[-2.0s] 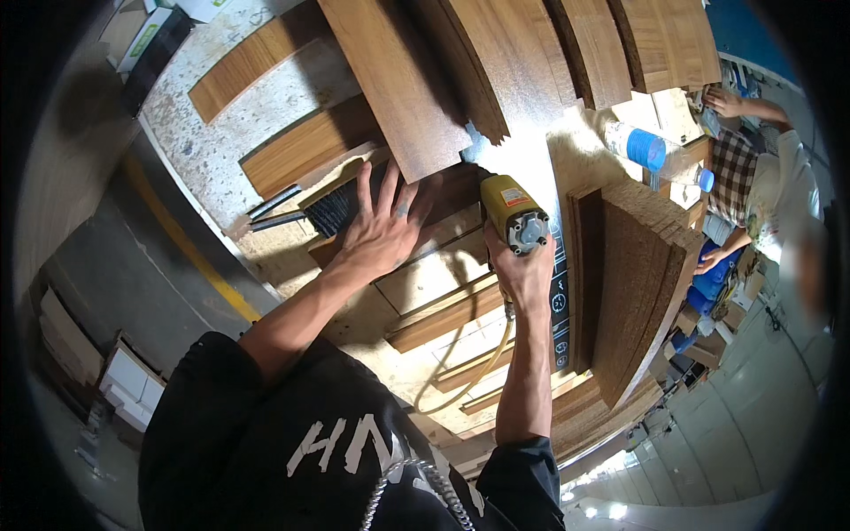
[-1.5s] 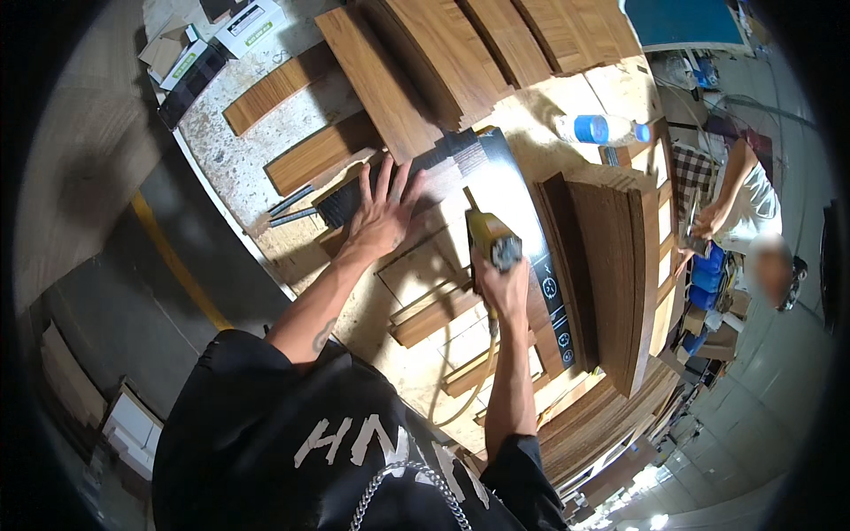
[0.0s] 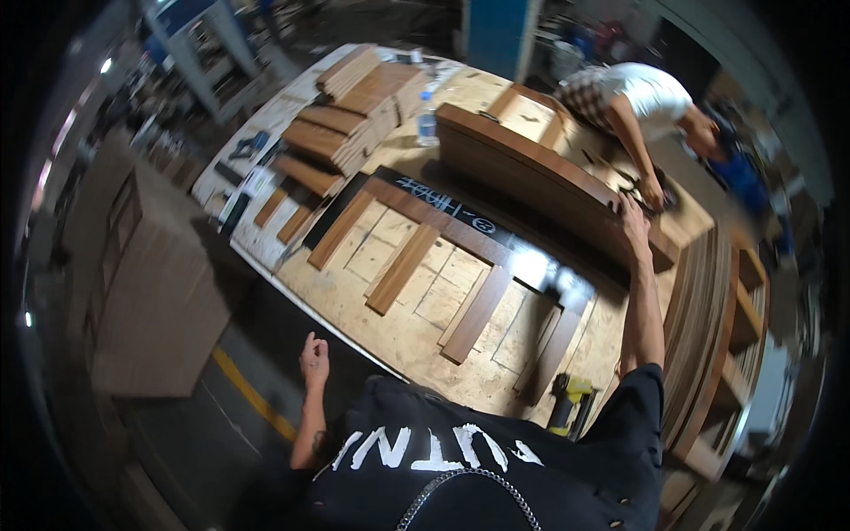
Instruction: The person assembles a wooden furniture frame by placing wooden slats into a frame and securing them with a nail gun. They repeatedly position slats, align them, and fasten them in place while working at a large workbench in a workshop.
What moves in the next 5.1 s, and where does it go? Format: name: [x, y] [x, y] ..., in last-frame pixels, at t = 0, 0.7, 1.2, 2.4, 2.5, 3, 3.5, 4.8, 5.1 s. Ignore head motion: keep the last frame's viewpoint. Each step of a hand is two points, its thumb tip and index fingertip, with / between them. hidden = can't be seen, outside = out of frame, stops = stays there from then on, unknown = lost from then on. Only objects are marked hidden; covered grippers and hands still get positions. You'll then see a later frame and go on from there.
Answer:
long wooden slat: [545, 162] [554, 165] [398, 347] [408, 339] [420, 346] [420, 348] [417, 347] [432, 358] [434, 360]
left hand: [324, 341]/[314, 332] [296, 364]/[291, 363] [318, 292]/[337, 301] [320, 268]/[308, 253] [326, 268]/[324, 256] [310, 261]/[301, 247] [308, 257]/[305, 249] [505, 420]/[524, 394] unknown
right hand: [611, 220]/[621, 194] [612, 214]/[617, 183] [458, 397]/[467, 370] [538, 409]/[553, 412] [545, 415]/[561, 418] [534, 409]/[553, 405] [537, 411]/[555, 408] [512, 423]/[536, 403] [512, 424]/[535, 403]

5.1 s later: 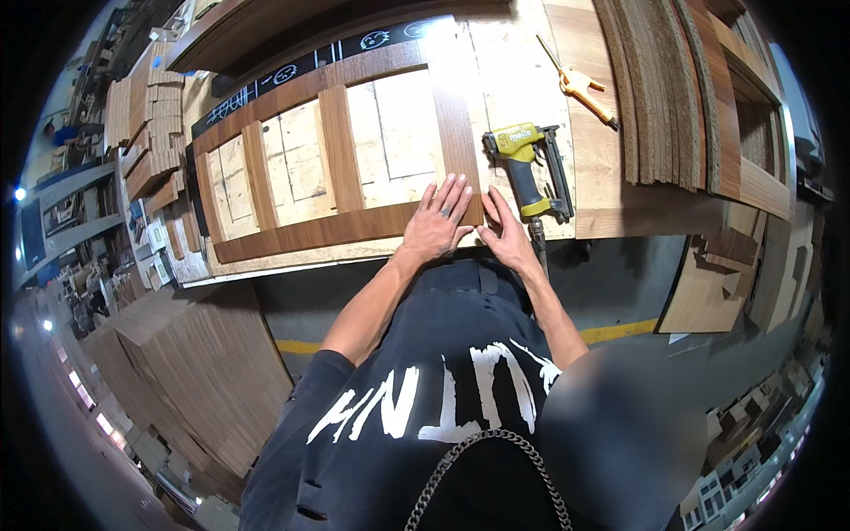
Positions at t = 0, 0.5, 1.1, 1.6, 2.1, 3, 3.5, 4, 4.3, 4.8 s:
yellow pneumatic nail gun: [526, 166] [522, 149] [512, 204] [511, 199] [513, 197] [498, 195] [519, 200] [433, 215] [388, 205] [392, 207]
right hand: [479, 229]/[491, 187] [511, 173]/[540, 143] [516, 221]/[517, 205] [515, 216]/[521, 204] [518, 213]/[523, 203] [507, 212]/[511, 198] [515, 217]/[527, 212] [436, 232]/[446, 216] [393, 225]/[403, 206] [397, 225]/[407, 207]

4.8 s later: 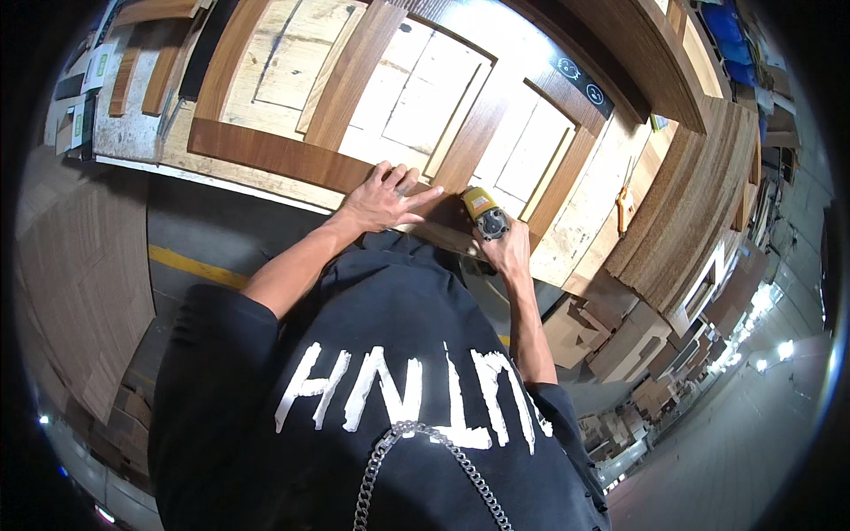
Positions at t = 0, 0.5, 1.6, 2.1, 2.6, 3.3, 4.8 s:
yellow pneumatic nail gun: [485, 212] [476, 225] [471, 216] [441, 220] [378, 162] [369, 185] [370, 168]
long wooden slat: [369, 178] [366, 180] [370, 176] [351, 172] [340, 175] [332, 178] [333, 169]
left hand: [420, 222]/[441, 189] [420, 221]/[440, 189] [416, 217]/[440, 185] [306, 179]/[311, 131] [313, 184]/[329, 146] [313, 186]/[329, 146] [308, 160]/[329, 139]
right hand: [477, 229]/[487, 215] [478, 243]/[481, 219] [469, 236]/[473, 215] [435, 235]/[441, 221] [369, 183]/[386, 175] [362, 203]/[374, 180] [363, 185]/[377, 179]

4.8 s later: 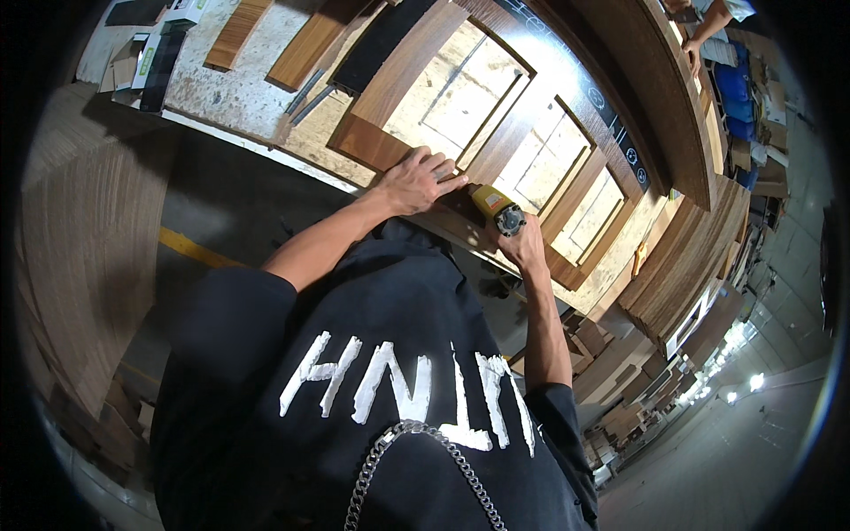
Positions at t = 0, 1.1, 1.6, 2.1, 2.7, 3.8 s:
yellow pneumatic nail gun: [497, 210] [417, 149] [401, 147] [424, 153] [411, 159] [399, 140]
long wooden slat: [465, 203] [458, 196] [447, 188] [447, 190] [441, 189] [440, 190]
left hand: [439, 188]/[465, 176] [367, 165]/[355, 112] [370, 165]/[362, 113] [369, 163]/[366, 115] [371, 169]/[354, 106] [372, 167]/[346, 102]
right hand: [491, 224]/[498, 219] [416, 173]/[425, 152] [398, 170]/[407, 149] [411, 171]/[427, 165] [398, 176]/[415, 163] [398, 170]/[406, 146]

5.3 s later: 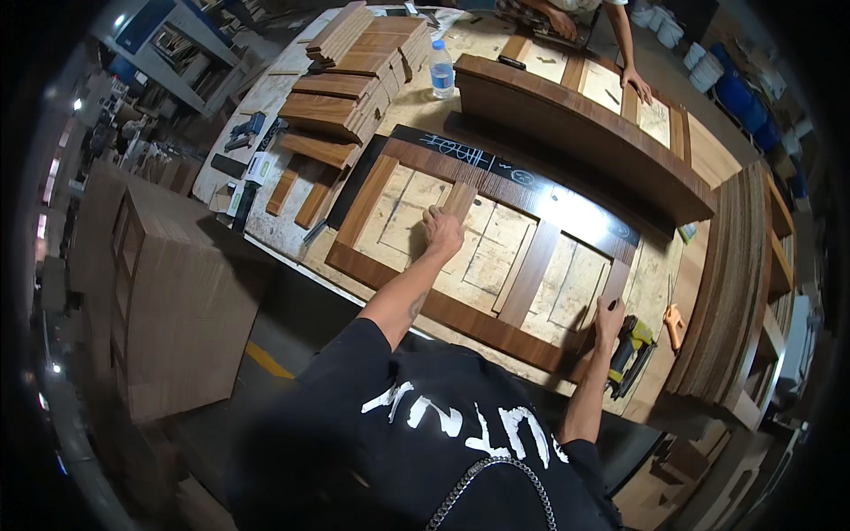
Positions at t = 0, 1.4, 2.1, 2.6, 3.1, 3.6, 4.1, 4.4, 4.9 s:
yellow pneumatic nail gun: [632, 352] [632, 352] [632, 352] [632, 352] [623, 340] [661, 326] [644, 290] [649, 289] [649, 286]
long wooden slat: [449, 311] [517, 197] [517, 195] [526, 197] [524, 201] [526, 207] stops
wooden frame with cross slats: [489, 246] [480, 255] [485, 256] [493, 257] [487, 251] [499, 256] [510, 252] stops
left hand: [462, 230]/[440, 213] [380, 276]/[404, 276] [412, 283]/[420, 309] [419, 284]/[423, 302] [534, 272]/[515, 242] [537, 261]/[516, 236] [541, 265]/[521, 240] unknown
right hand: [600, 296]/[618, 295] [645, 354]/[625, 334] [597, 318]/[614, 321] [599, 320]/[614, 321] [607, 346]/[635, 342] [654, 329]/[653, 321] [640, 296]/[644, 295] stops

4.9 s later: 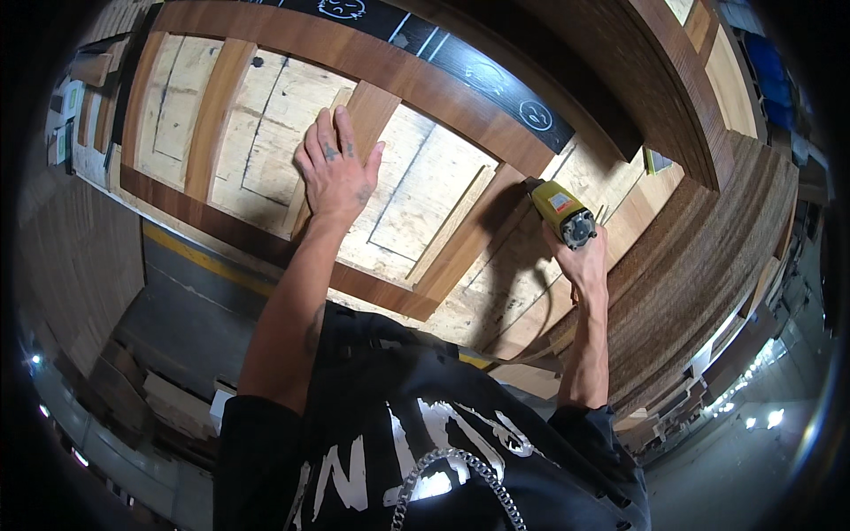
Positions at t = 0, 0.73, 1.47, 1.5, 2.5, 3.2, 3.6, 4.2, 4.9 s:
yellow pneumatic nail gun: [563, 215] [498, 306] [460, 330] [460, 329] [369, 297] [359, 286] [371, 285] [471, 129] [460, 125]
long wooden slat: [361, 58] [380, 65] hidden hidden [408, 67] [344, 52] [340, 54] [342, 46] [331, 47]
wooden frame with cross slats: [299, 149] [289, 156] [285, 163] [285, 164] [297, 145] [285, 150] [276, 147] [288, 144] [280, 142]
left hand: [379, 146]/[341, 109] [381, 137]/[342, 101] [379, 138]/[344, 102] [379, 137]/[344, 102] [242, 111]/[200, 86] [245, 112]/[203, 84] [247, 112]/[204, 83] [246, 121]/[205, 89] [245, 122]/[204, 90]
right hand: [547, 226]/[556, 227] [486, 329]/[493, 305] [458, 347]/[466, 332] [458, 347]/[466, 333] [356, 317]/[366, 291] [340, 309]/[352, 277] [352, 306]/[367, 275] [439, 143]/[463, 140] [428, 142]/[450, 136]

